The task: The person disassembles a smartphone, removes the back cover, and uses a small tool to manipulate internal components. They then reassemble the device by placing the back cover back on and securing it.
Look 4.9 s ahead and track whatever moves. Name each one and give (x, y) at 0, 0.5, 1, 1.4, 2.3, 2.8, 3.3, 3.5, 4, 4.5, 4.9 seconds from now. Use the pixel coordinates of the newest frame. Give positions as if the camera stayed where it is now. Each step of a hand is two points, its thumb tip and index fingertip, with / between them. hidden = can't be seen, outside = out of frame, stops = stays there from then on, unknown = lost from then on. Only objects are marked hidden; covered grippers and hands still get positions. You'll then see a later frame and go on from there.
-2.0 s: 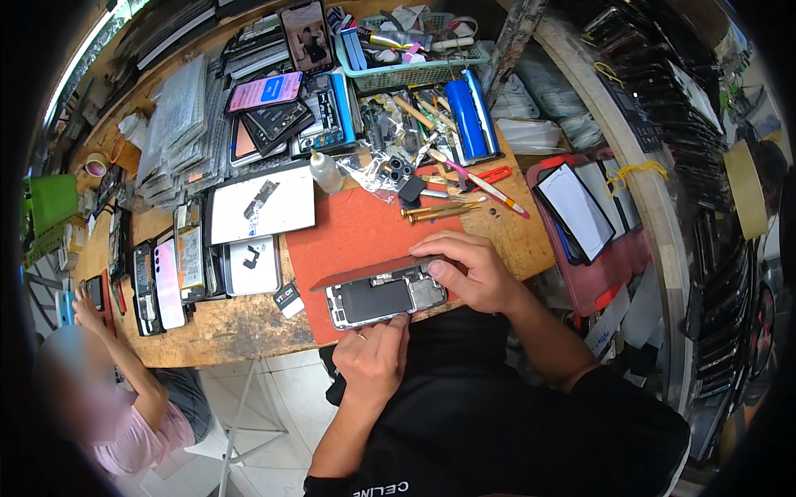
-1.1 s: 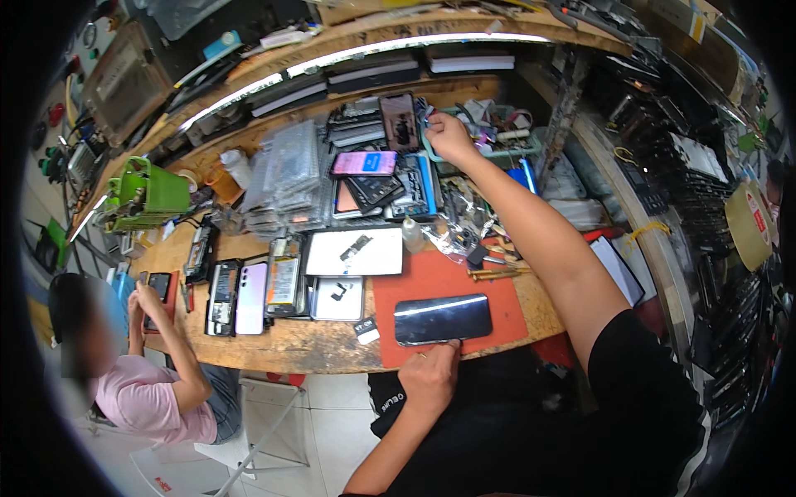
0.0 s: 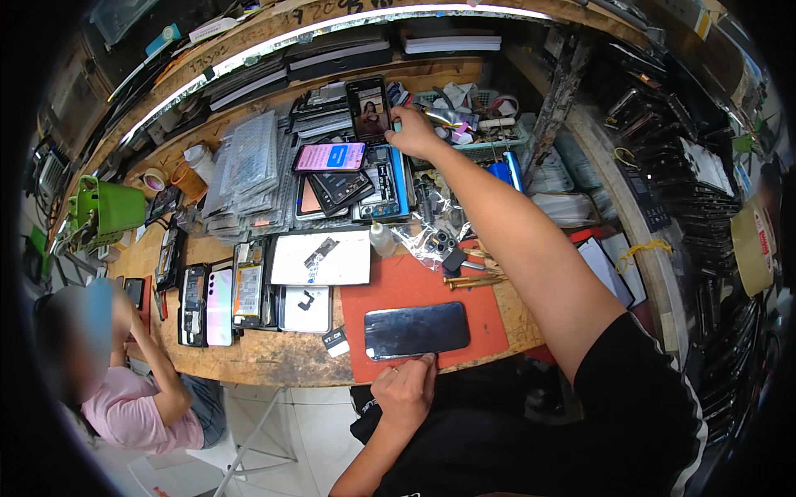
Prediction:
left hand: (433, 360)/(428, 361) (435, 359)/(430, 362) (435, 359)/(430, 362) (435, 358)/(430, 361) (435, 357)/(430, 362) (435, 357)/(430, 362) (434, 365)/(432, 365) (398, 352)/(383, 332) (426, 365)/(388, 310) (405, 369)/(361, 302) (358, 327)/(341, 295)
right hand: (385, 135)/(390, 118) (383, 125)/(391, 117) (386, 132)/(391, 118) (387, 133)/(392, 119) (383, 117)/(394, 120) (385, 125)/(390, 120) (388, 131)/(389, 118) (392, 129)/(389, 115) (395, 124)/(394, 100) (402, 99)/(403, 86) (505, 310)/(498, 301)

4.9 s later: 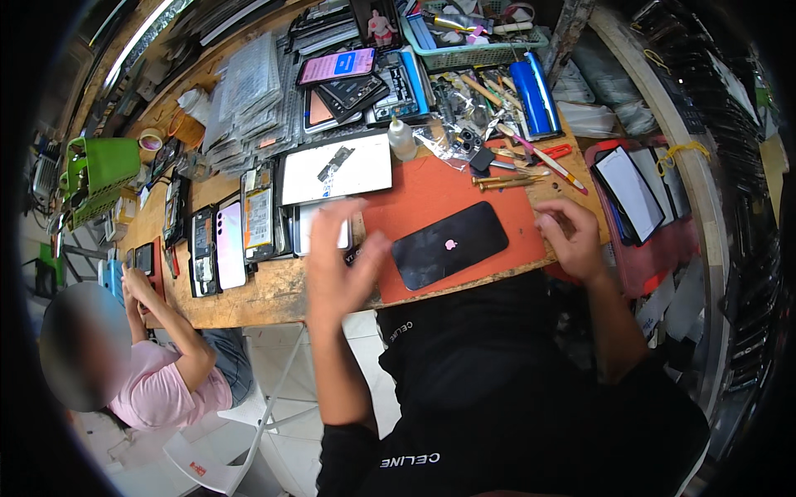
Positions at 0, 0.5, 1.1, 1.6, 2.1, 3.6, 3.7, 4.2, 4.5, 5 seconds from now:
small dark metal shield plate: (335, 163) hidden hidden (463, 281) (529, 209) (528, 217) (530, 212) (539, 204) (533, 213) (548, 217)
white black-rimmed screw tray: (336, 169) (336, 169) (336, 169) (336, 169) (344, 181) (372, 201) stops
small translucent plastic bottle: (402, 139) (402, 139) (402, 139) (402, 139) (402, 139) (402, 139) (393, 132) (354, 101) (193, 167) (216, 175)
left hand: (381, 242)/(360, 206) (333, 161)/(315, 165) (419, 271)/(418, 272) (444, 282)/(435, 276) (325, 226)/(333, 216) (254, 261)/(162, 275) (432, 119)/(437, 102) (373, 109)/(353, 80) (207, 163)/(191, 161) (263, 215)/(243, 195)
right hand: (538, 217)/(531, 207) (543, 220)/(538, 214) (527, 246)/(524, 235) (484, 280)/(489, 277) (539, 225)/(531, 236) (537, 228)/(529, 234) (537, 224)/(531, 231) (550, 218)/(544, 225) (543, 220)/(537, 218) (545, 222)/(541, 216)

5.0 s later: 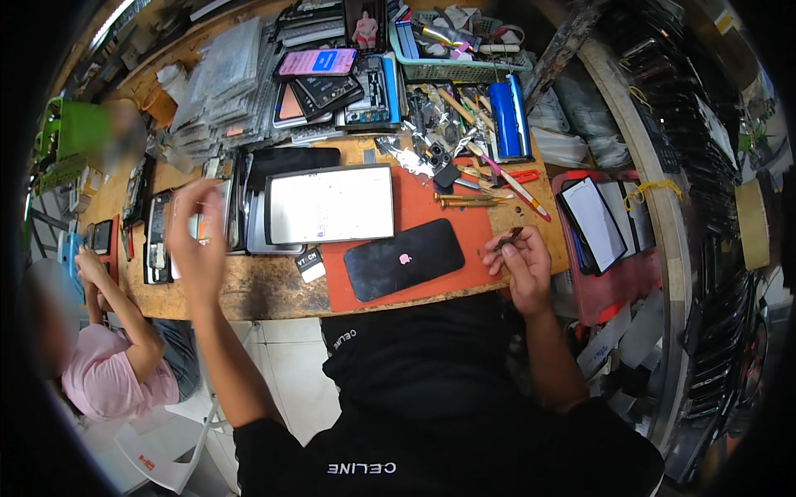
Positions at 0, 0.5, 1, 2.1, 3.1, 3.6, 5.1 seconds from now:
black smartphone: (404, 260) (404, 258) (404, 262) (403, 263) (399, 259) (399, 260) (408, 243)
small dark metal shield plate: (509, 240) (483, 241) (476, 240) hidden (408, 249) (408, 250) (407, 237)
left hand: (220, 207)/(204, 183) (372, 302)/(356, 241) (374, 306)/(369, 244) (337, 263)/(338, 247) (389, 274)/(394, 262) (388, 274)/(394, 264) (385, 274)/(388, 256)
right hand: (505, 245)/(501, 239) (485, 250)/(483, 244) (480, 247)/(479, 241) (459, 263)/(450, 254) (438, 254)/(432, 242) (437, 256)/(431, 244) (498, 226)/(500, 220)

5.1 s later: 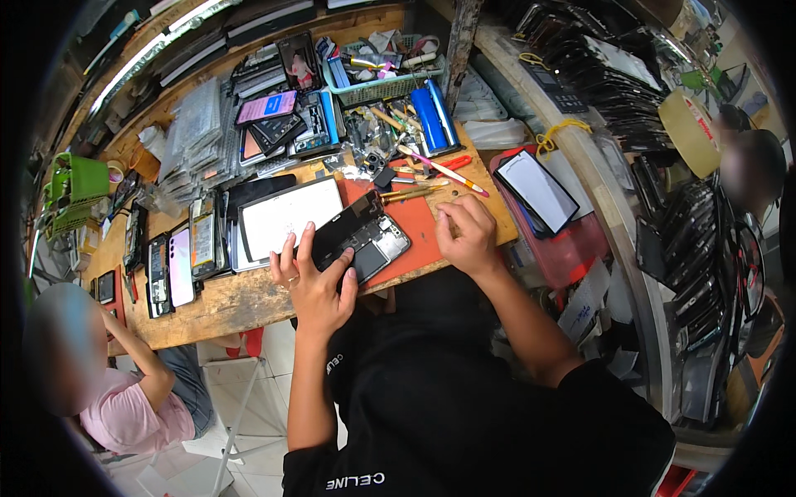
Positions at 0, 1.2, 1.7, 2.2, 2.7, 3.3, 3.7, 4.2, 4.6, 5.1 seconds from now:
black smartphone: (364, 242) (378, 267) (374, 267) (375, 264) (374, 261) (374, 265) (375, 264) (359, 261) (362, 268) (355, 267)
white black-rimmed screw tray: (291, 217) (291, 217) (291, 217) (291, 217) (311, 228) (306, 230) stops
gold precision screwdriver: (408, 191) (392, 182) (292, 172) (289, 177) hidden hidden hidden (305, 204) (307, 207) (310, 210)
left hand: (349, 273)/(349, 257) (372, 292)/(367, 274) (376, 287)/(367, 268) (382, 290)/(368, 271) (379, 287)/(365, 271) (378, 288)/(365, 277) (379, 290)/(365, 275) (365, 297)/(357, 277) (370, 300)/(365, 284) (360, 286)/(355, 280)
right hand: (442, 212)/(442, 206) (393, 173)/(392, 164) (291, 170)/(279, 161) (281, 173)/(268, 168) (326, 184)/(330, 182) (323, 208)/(307, 209) (317, 183)/(316, 184) (304, 209)/(290, 196) (305, 232)/(294, 225) (306, 210)/(297, 200)

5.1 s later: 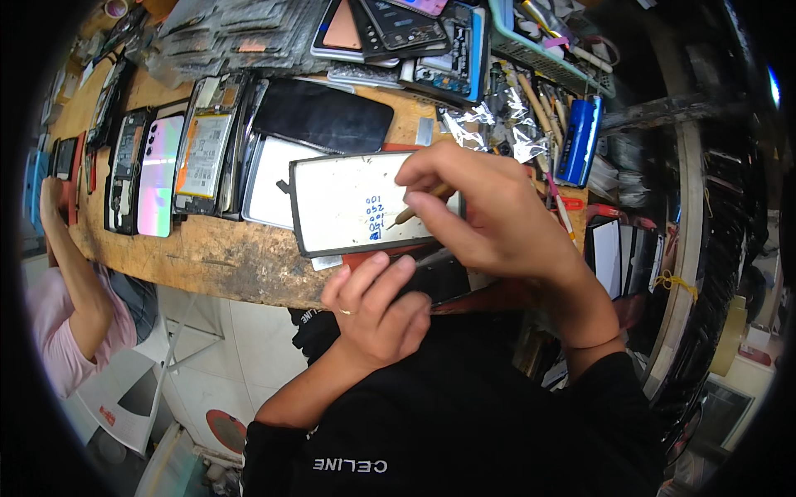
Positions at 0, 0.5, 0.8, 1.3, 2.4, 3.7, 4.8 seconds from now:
black smartphone: (423, 276) (436, 264) (428, 264) (429, 263) (425, 264) (433, 259) (442, 261)
gold precision screwdriver: (423, 206) (494, 239) (487, 255) (490, 261) (489, 265) hidden hidden
left hand: (419, 301)/(419, 295) (417, 279)/(414, 269) (421, 278)/(415, 268) (417, 277)/(415, 266) (413, 281)/(415, 270) (425, 276)/(436, 265) (434, 275)/(439, 268)
right hand: (413, 199)/(408, 178) (493, 225)/(496, 199) (480, 249)/(484, 217) (488, 260)/(490, 228) (483, 262)/(485, 236) (502, 243)/(503, 217) (504, 247)/(507, 227)

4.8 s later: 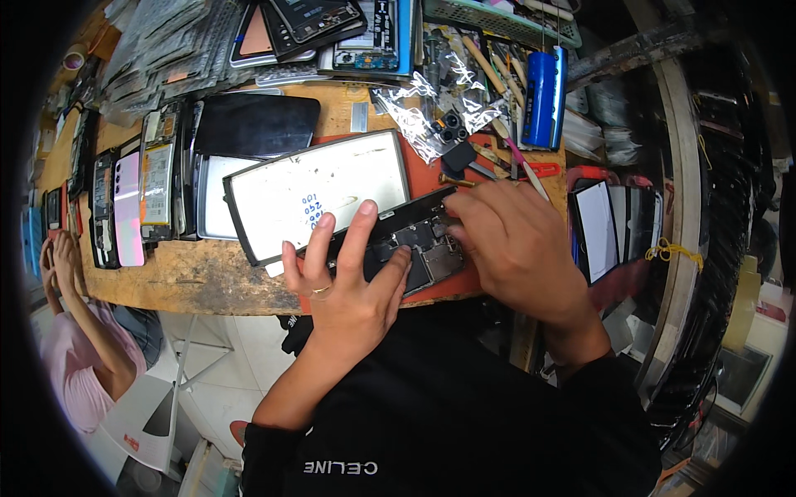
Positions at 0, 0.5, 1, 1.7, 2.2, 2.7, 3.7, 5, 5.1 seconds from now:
black smartphone: (404, 250) (390, 263) (384, 263) (384, 258) (382, 259) (378, 259) (376, 260) (387, 258) (389, 258)
gold precision screwdriver: hidden (383, 153) (388, 175) (421, 241) (419, 246) (415, 247) (413, 254) (447, 248) hidden
left hand: (399, 266)/(401, 259) (378, 276)/(378, 263) (369, 264)/(359, 255) (365, 265)/(362, 253) (366, 268)/(365, 256) (365, 269)/(366, 255) (366, 269)/(366, 254) (361, 272)/(361, 257) (357, 270)/(357, 254)
right hand: (461, 229)/(459, 207) (395, 159)/(381, 119) (391, 160)/(387, 131) (425, 224)/(421, 194) (424, 228)/(418, 198) (425, 230)/(410, 197) (416, 242)/(405, 205) (450, 240)/(437, 216) (461, 240)/(446, 216)

